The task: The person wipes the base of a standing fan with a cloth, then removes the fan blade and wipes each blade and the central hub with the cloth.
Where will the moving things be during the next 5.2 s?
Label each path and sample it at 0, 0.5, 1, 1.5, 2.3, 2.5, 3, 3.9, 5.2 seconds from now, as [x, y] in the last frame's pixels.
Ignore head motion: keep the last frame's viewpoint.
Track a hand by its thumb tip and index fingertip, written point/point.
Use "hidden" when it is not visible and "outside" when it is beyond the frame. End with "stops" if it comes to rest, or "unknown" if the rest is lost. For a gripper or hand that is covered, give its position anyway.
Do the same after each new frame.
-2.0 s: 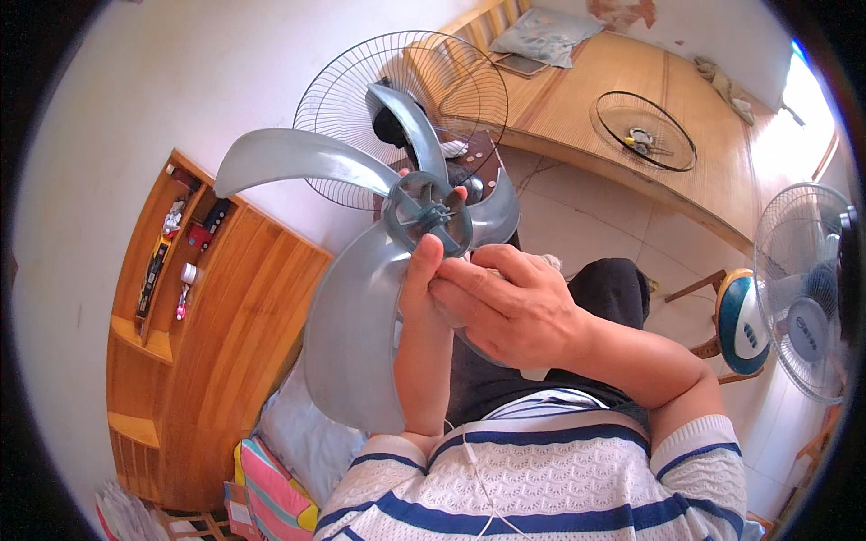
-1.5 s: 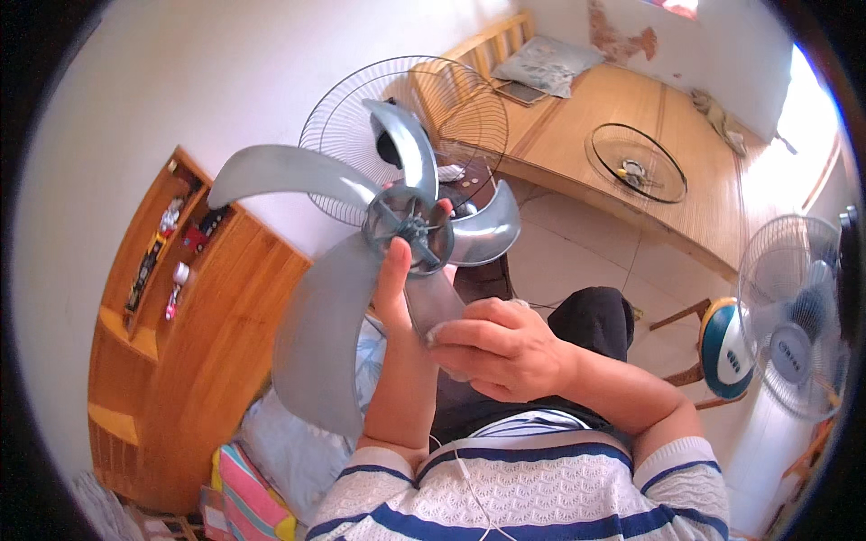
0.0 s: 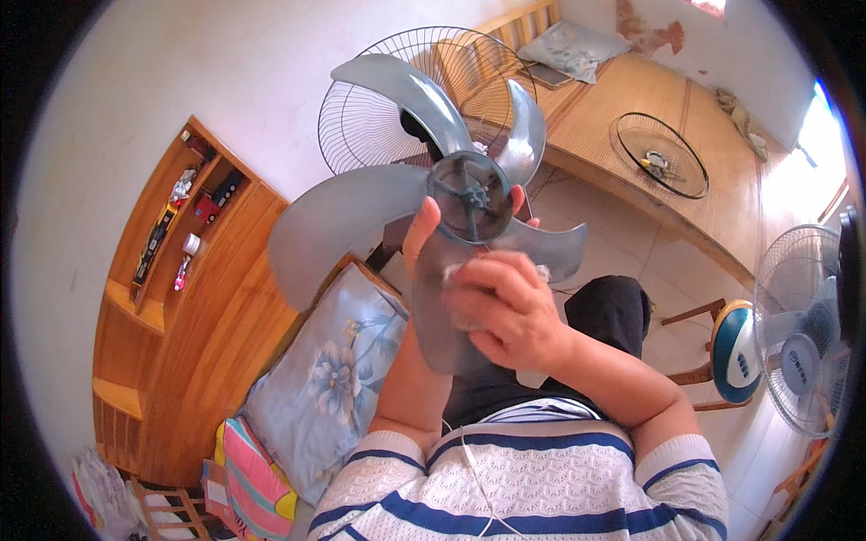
translucent gray five-blade fan propeller: [470, 197] [456, 191] [462, 194] [465, 209] [431, 195] [471, 203] [445, 199] [405, 192] [309, 240]
beige cleaning cloth: [457, 295] [464, 348] [448, 321] [433, 295] [462, 376] [427, 297] [452, 311] [492, 333] [472, 305]
left hand: [406, 202]/[486, 177] [406, 196]/[464, 160] [416, 199]/[471, 162] [389, 232]/[477, 185] [365, 196]/[440, 165] [410, 211]/[465, 184] [402, 190]/[453, 167] [366, 205]/[408, 160] [426, 253]/[395, 221]
right hand: [471, 323]/[451, 307] [477, 362]/[457, 339] [465, 383]/[441, 370] [453, 299]/[431, 274] [476, 384]/[451, 366] [447, 320]/[424, 293] [467, 376]/[455, 367] [485, 334]/[462, 326] [471, 313]/[465, 276]

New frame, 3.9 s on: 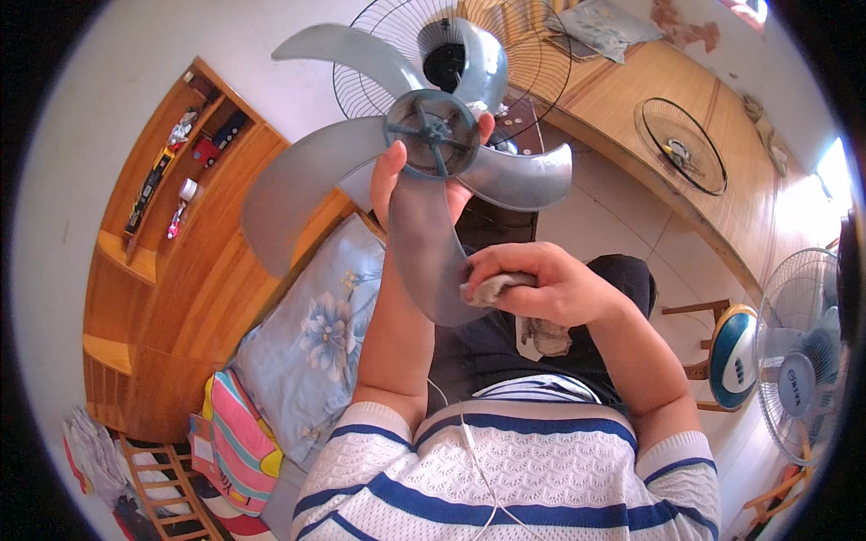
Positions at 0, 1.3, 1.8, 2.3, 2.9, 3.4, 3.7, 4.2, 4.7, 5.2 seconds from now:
translucent gray five-blade fan propeller: [432, 134] [317, 176] [309, 191] [302, 194] [272, 218] [288, 196] [288, 196] [299, 191] [288, 222] [268, 244]
beige cleaning cloth: [511, 300] [495, 267] [482, 273] [516, 227] [527, 270] [536, 205] [569, 229] [575, 217] [555, 241] [522, 273]
left hand: [387, 143]/[437, 101] [452, 202]/[419, 163] [447, 208]/[411, 171] [460, 221]/[425, 182] [433, 215]/[393, 181] [486, 247]/[453, 188] [497, 246]/[460, 185] [504, 241]/[468, 180] [491, 232]/[435, 180] [478, 224]/[420, 176]
right hand: [504, 300]/[479, 288] [491, 275]/[492, 233] [476, 290]/[474, 247] [506, 238]/[508, 199] [518, 277]/[518, 242] [525, 214]/[535, 177] [554, 236]/[565, 196] [562, 216]/[575, 184] [532, 245]/[546, 215] [504, 266]/[511, 245]

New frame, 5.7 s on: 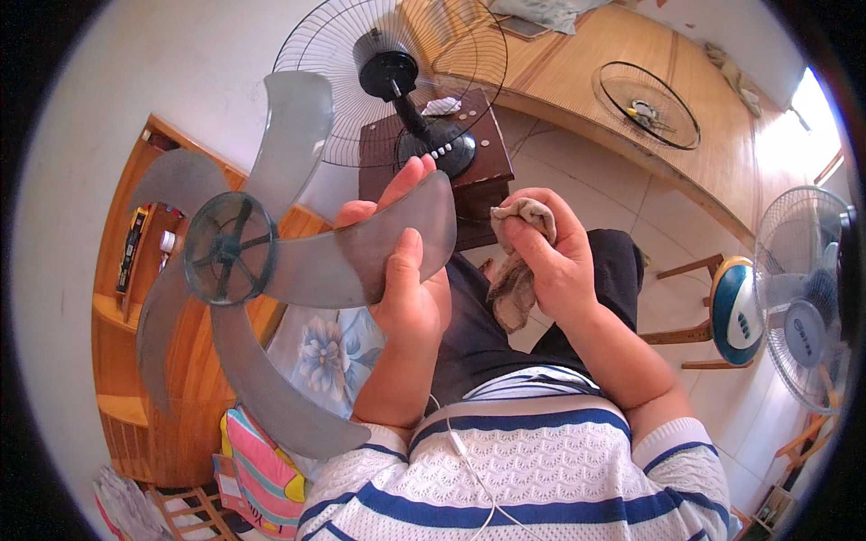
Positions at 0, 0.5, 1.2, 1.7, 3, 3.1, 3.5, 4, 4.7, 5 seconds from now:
translucent gray five-blade fan propeller: [231, 249] [249, 256] [262, 248] [263, 180] [518, 139] [514, 156] [521, 166] [480, 254] [511, 276] [488, 288]
beige cleaning cloth: [518, 250] [488, 247] [485, 231] [511, 274] [551, 275] [531, 287] [568, 293] [465, 176] [490, 184] [447, 213]
left hand: [416, 243]/[361, 190] [429, 242]/[380, 197] [431, 238]/[389, 196] [415, 228]/[389, 171] [353, 237]/[370, 141] [400, 188]/[357, 140] [384, 175]/[366, 143] [476, 201]/[471, 182] [499, 238]/[499, 227] [494, 245]/[490, 228]
right hand: [509, 226]/[506, 210] [465, 254]/[461, 230] [463, 236]/[465, 219] [485, 283]/[483, 265] [512, 220]/[494, 223] [497, 237]/[479, 245] [522, 291]/[540, 272] [459, 211]/[458, 130] [479, 205]/[489, 183] [451, 228]/[457, 212]

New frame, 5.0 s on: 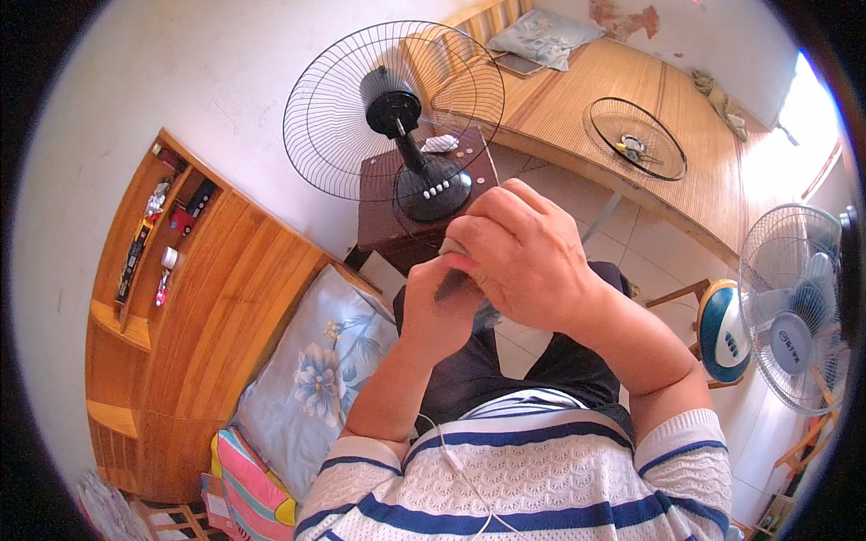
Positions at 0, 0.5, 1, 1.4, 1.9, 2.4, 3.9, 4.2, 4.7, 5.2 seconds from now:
translucent gray five-blade fan propeller: [486, 315] [516, 279] [524, 265] [513, 252] [494, 236] [464, 204] [413, 211] [420, 216] [411, 206] [463, 158]
beige cleaning cloth: [452, 248] [561, 234] [582, 287] [564, 280] [566, 259] [448, 290] [466, 352] [451, 320] [480, 342] [479, 300]
left hand: [491, 276]/[488, 261] [443, 237]/[442, 211] [407, 234]/[391, 191] [386, 237]/[375, 193] [471, 266]/[474, 202] [395, 218]/[418, 168] [335, 222]/[384, 176] [320, 233]/[393, 180] [353, 210]/[397, 171] [432, 261]/[465, 209]
right hand: [454, 261]/[461, 246] [530, 222]/[539, 213] [570, 237]/[562, 219] [532, 230]/[534, 193] [493, 202]/[498, 175] [458, 296]/[442, 269] [479, 364]/[469, 343] [463, 337]/[446, 311] [483, 352]/[465, 337] [471, 301]/[461, 282]

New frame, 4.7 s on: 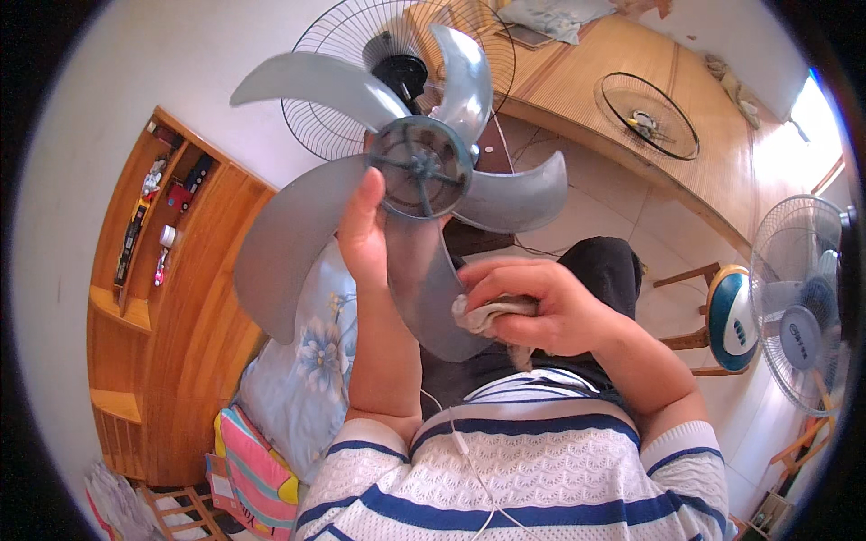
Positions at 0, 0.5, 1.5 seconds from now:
translucent gray five-blade fan propeller: [419, 168] [476, 118] [368, 120]
beige cleaning cloth: [492, 316] [492, 270] [457, 235]
left hand: [356, 172]/[404, 132] [442, 227]/[477, 174] [404, 213]/[436, 153]
right hand: [496, 327]/[476, 310] [483, 272]/[472, 251] [457, 235]/[444, 208]

